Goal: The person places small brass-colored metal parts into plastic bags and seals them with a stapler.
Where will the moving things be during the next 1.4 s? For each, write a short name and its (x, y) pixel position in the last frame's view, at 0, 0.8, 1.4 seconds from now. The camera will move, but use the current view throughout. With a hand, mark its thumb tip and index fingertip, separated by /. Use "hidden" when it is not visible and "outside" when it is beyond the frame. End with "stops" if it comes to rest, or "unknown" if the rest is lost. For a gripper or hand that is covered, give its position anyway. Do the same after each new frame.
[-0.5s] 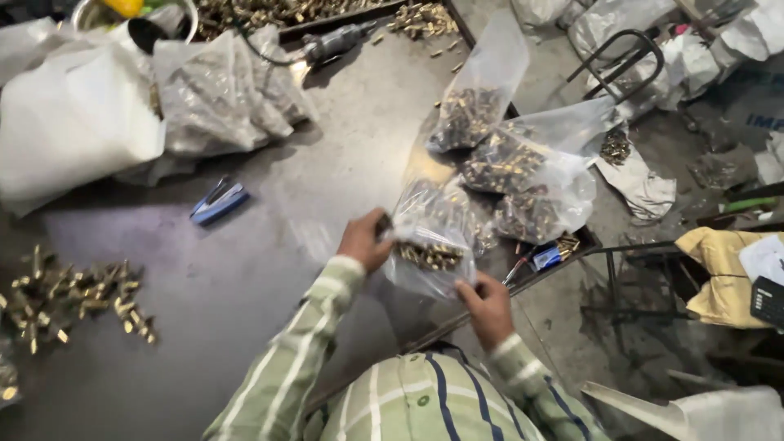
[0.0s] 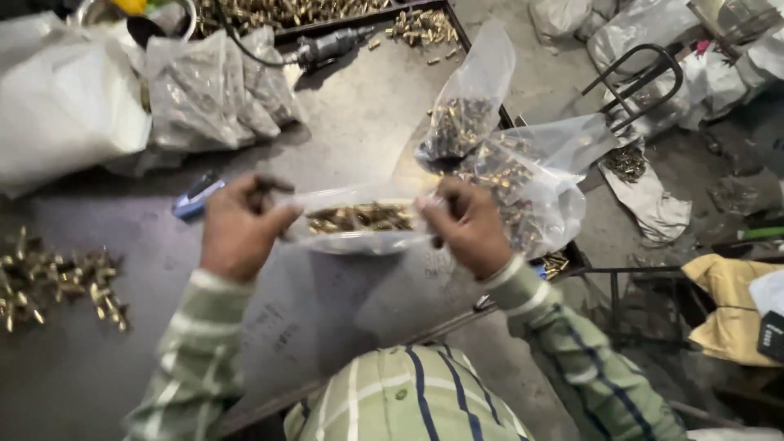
clear plastic bag of brass parts: (360, 219) (333, 296) (273, 325)
left hand: (305, 214)/(301, 197) (273, 375)/(252, 369) (207, 391)/(204, 382)
right hand: (420, 211)/(429, 222) (410, 334)/(429, 340) (368, 353)/(368, 343)

